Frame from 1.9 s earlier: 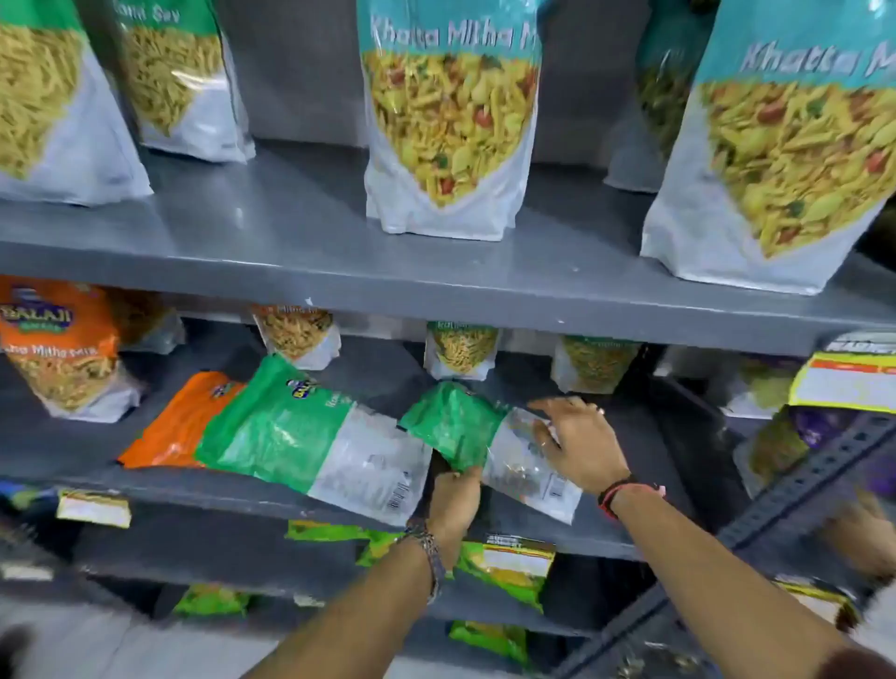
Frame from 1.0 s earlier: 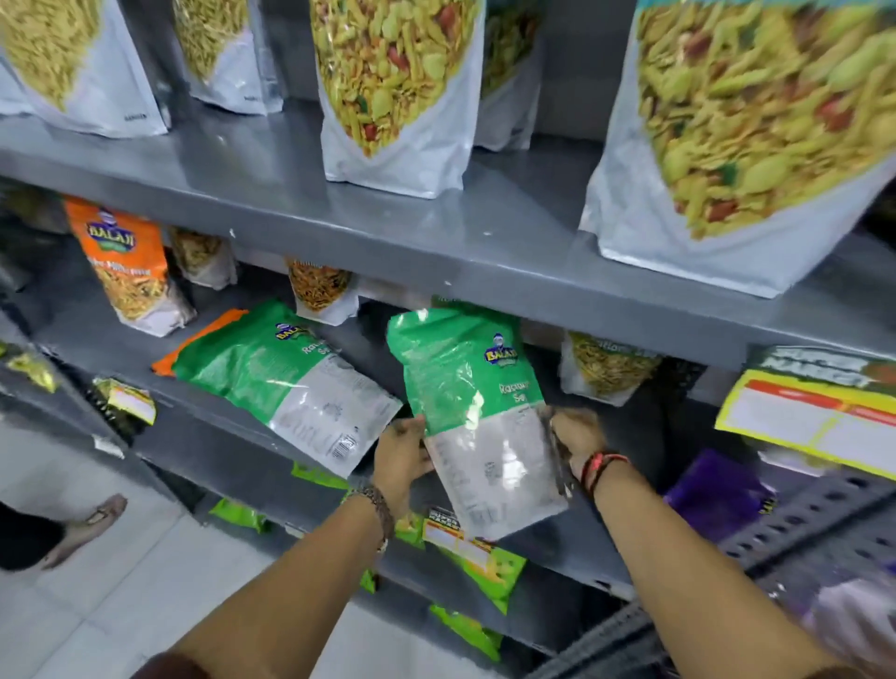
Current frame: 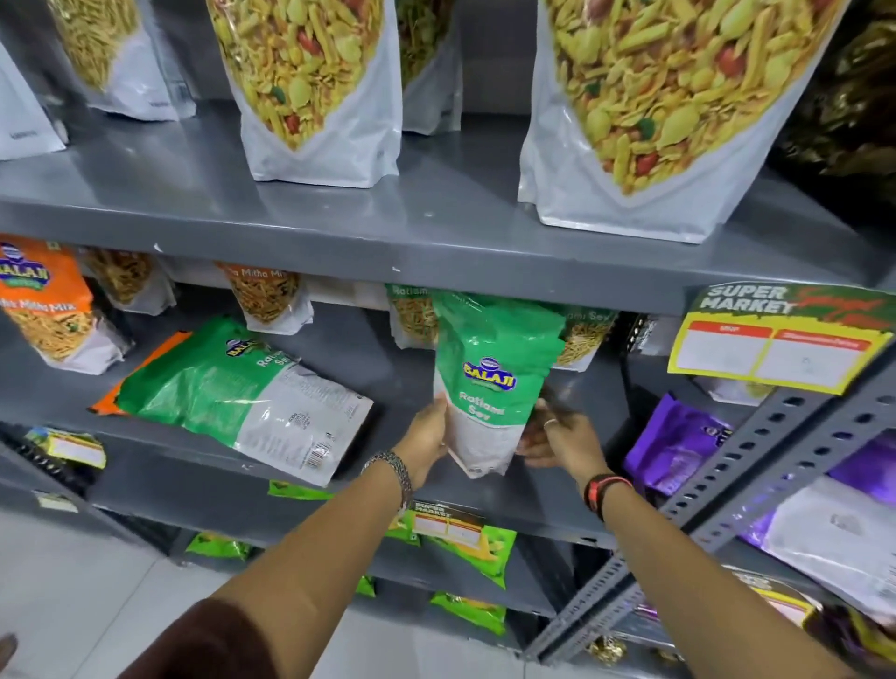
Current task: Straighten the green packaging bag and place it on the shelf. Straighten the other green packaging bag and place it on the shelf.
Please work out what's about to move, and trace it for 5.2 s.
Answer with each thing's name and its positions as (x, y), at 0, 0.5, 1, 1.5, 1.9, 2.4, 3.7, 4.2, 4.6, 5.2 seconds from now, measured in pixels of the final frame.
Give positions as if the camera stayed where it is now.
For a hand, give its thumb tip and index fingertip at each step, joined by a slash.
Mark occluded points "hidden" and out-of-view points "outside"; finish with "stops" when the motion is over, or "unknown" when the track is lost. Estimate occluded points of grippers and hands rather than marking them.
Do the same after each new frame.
green Balaji snack bag: (491, 384) (498, 389) (496, 385) (502, 377) (501, 375) (538, 376) (571, 389) stops
green Balaji snack bag: (249, 399) (249, 399) (249, 399) (249, 399) (249, 399) (249, 399) (265, 392) (357, 355) (377, 364) (384, 373)
left hand: (443, 394)/(463, 406) (453, 403)/(464, 419) (479, 419)/(487, 442) (471, 394)/(481, 400) (461, 395)/(484, 399) (479, 372)/(501, 384) (240, 418)/(222, 445) (305, 334)/(297, 347) (332, 380)/(339, 409) (346, 364)/(358, 380)
right hand: (536, 405)/(523, 432) (544, 408)/(539, 432) (563, 351)/(520, 372) (564, 337)/(529, 355) (583, 352)/(536, 355) (616, 406)/(578, 393) (323, 361)/(328, 365) (439, 378)/(421, 369) (451, 361)/(434, 379) (413, 377)/(396, 417)

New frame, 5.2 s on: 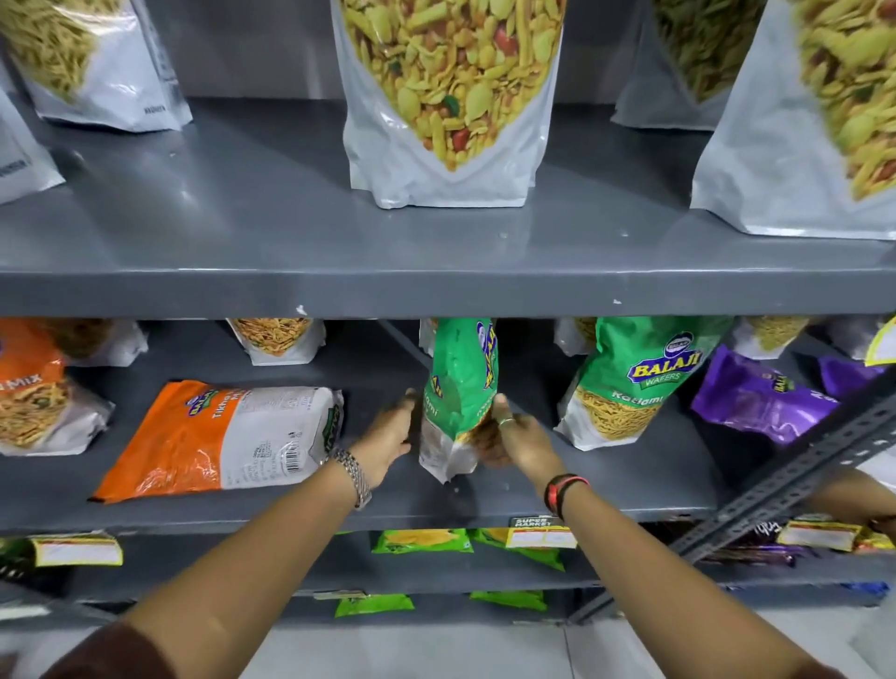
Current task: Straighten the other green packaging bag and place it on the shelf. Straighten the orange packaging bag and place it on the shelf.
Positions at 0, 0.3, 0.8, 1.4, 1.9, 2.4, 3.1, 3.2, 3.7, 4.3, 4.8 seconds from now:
green Balaji snack bag: (459, 393) (458, 392) (458, 382) (487, 379) stops
orange Balaji snack bag: (224, 440) (224, 440) (224, 440) (224, 440) (203, 439) (178, 407) (233, 389) (237, 394) (232, 400) (213, 387) (216, 381)
left hand: (415, 391)/(420, 404) (425, 417)/(449, 431) (399, 367)/(427, 365) (234, 487)/(256, 492) (192, 479)/(193, 493) (166, 447)/(162, 435) (207, 430)/(231, 444) (207, 413)/(233, 429) (189, 440)/(216, 447) (166, 405)/(214, 408) (113, 438)/(139, 438)
right hand: (492, 393)/(477, 437) (510, 335)/(494, 351) (554, 384)/(512, 397) (331, 409)/(303, 408) (258, 381)/(281, 379) (291, 378)/(272, 381) (311, 392)/(303, 413) (298, 412)/(285, 436) (310, 396)/(298, 406) (288, 362)/(275, 374) (268, 461)/(249, 466)

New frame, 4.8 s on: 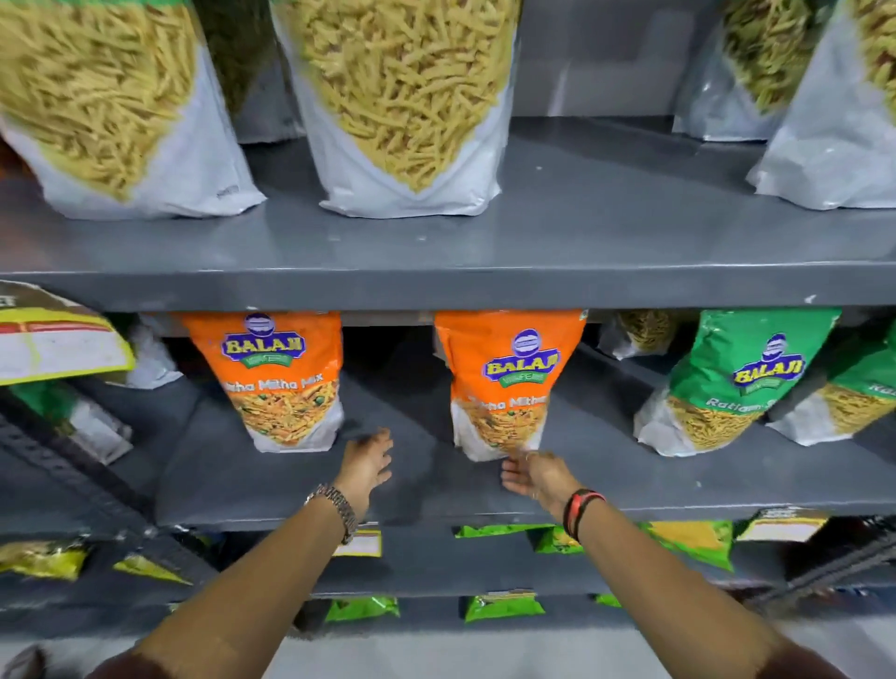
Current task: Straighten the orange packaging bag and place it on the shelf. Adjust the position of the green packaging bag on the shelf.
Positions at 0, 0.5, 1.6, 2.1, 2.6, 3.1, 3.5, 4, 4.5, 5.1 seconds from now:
orange Balaji snack bag: (505, 381) (505, 381) (505, 381) (504, 374) (496, 378) (491, 379) (492, 378) (482, 379) stops
orange Balaji snack bag: (273, 379) (293, 376) (256, 380) (244, 383) stops
left hand: (387, 433)/(389, 434) (278, 426)/(244, 384) (294, 478)/(250, 469) (456, 423)/(444, 410) (434, 390)/(438, 398) (424, 392)/(424, 400) (426, 398)/(424, 401) (520, 466)/(520, 465) (676, 384)/(657, 378) (652, 379)/(658, 379)
right hand: (519, 456)/(505, 460) (300, 421)/(340, 384) (446, 474)/(441, 449) (556, 393)/(560, 370) (540, 386)/(544, 382) (557, 376)/(560, 376) (560, 379)/(561, 376) (723, 464)/(717, 473) (772, 375)/(759, 371) (774, 395)/(770, 382)

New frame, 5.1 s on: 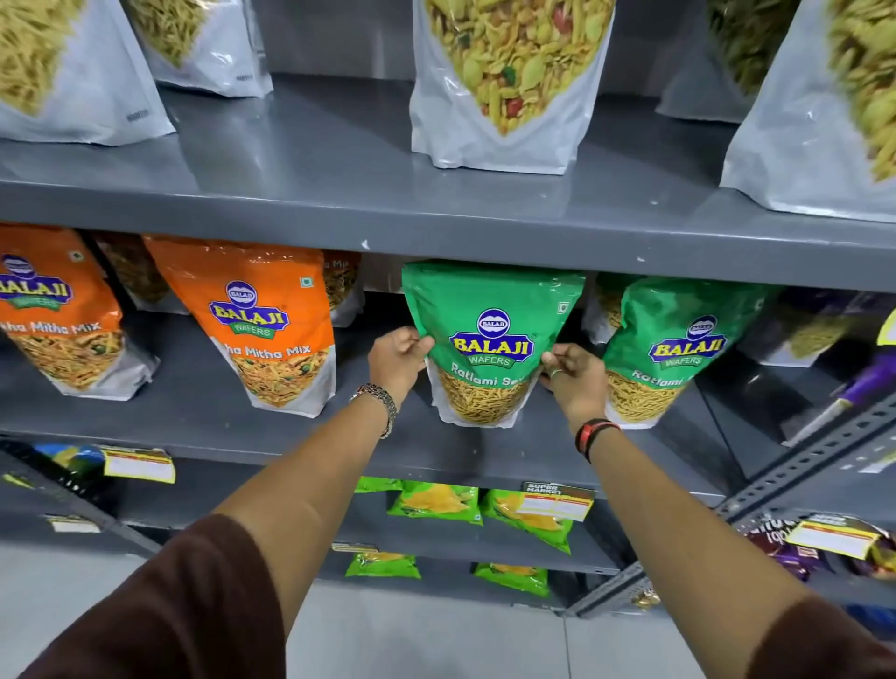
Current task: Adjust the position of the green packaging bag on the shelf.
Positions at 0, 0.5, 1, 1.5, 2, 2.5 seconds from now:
green Balaji snack bag: (672, 350) (672, 350) (637, 347) (647, 355) (656, 355) (671, 358)
left hand: (429, 343)/(433, 343) (457, 411)/(462, 412) (607, 364)/(587, 348) (623, 353)/(609, 353) (579, 412)/(541, 414) (539, 407)/(441, 376)
right hand: (553, 371)/(542, 357) (671, 457)/(653, 438) (728, 368)/(717, 352) (754, 376)/(739, 373) (763, 381)/(727, 388) (630, 431)/(692, 410)

